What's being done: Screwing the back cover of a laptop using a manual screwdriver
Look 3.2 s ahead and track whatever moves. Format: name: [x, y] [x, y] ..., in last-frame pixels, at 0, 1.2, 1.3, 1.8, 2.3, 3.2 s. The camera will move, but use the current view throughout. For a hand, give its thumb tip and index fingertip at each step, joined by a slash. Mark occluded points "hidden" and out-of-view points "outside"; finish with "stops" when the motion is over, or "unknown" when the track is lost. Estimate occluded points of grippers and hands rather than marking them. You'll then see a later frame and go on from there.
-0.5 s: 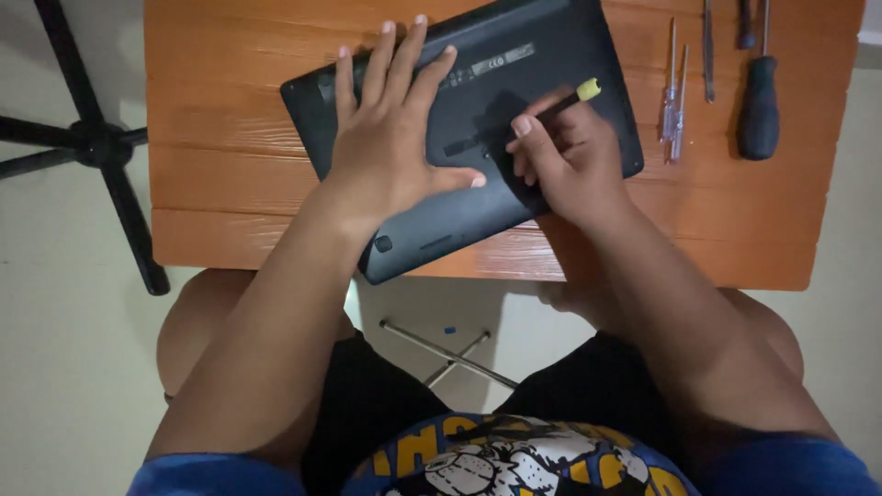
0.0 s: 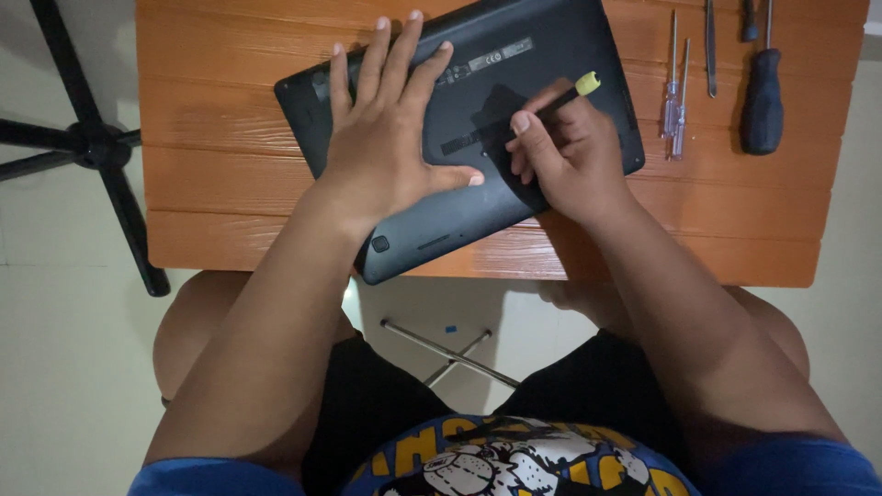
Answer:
black screwdriver with yellow cap: [554, 105] [525, 128] [523, 126] [523, 122] [522, 123] [528, 128]
left hand: [479, 181]/[448, 47] [464, 114]/[478, 67] [502, 114]/[516, 82] [534, 149]/[538, 94] [507, 210]/[510, 77] [544, 133]/[550, 120]
right hand: [517, 117]/[519, 124] [489, 141]/[502, 151] [492, 141]/[500, 149] [497, 140]/[499, 145] [485, 141]/[494, 141] [507, 141]/[489, 124]

